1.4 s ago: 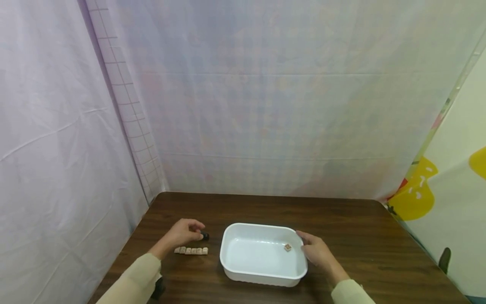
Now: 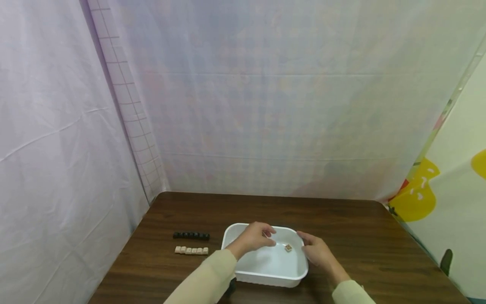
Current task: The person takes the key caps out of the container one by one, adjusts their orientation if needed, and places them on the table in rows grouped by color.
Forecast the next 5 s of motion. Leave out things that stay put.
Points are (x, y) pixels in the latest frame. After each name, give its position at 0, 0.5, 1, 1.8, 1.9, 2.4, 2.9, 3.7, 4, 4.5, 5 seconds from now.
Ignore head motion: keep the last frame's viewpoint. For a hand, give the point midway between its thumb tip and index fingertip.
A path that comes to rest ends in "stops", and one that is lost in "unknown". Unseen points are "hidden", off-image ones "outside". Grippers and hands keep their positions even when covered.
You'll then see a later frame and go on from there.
beige key cap: (288, 248) (288, 248) (285, 249) (281, 250) (281, 251) (278, 247) (272, 239) (259, 233) (251, 229) (231, 225) (208, 226)
left hand: (281, 236) (294, 242) (289, 247) (288, 249) (288, 250) (284, 246) (281, 242) (266, 232) (259, 229) (240, 225) (216, 225)

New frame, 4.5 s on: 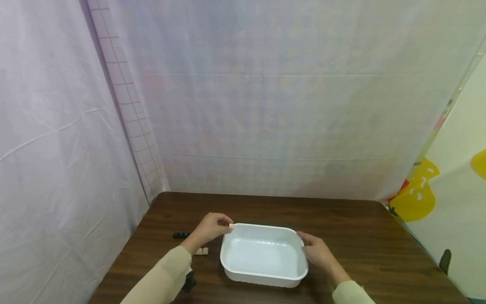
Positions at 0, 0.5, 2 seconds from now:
beige key cap: (231, 225) (208, 227) (172, 248)
left hand: (240, 225) (216, 225) (181, 247)

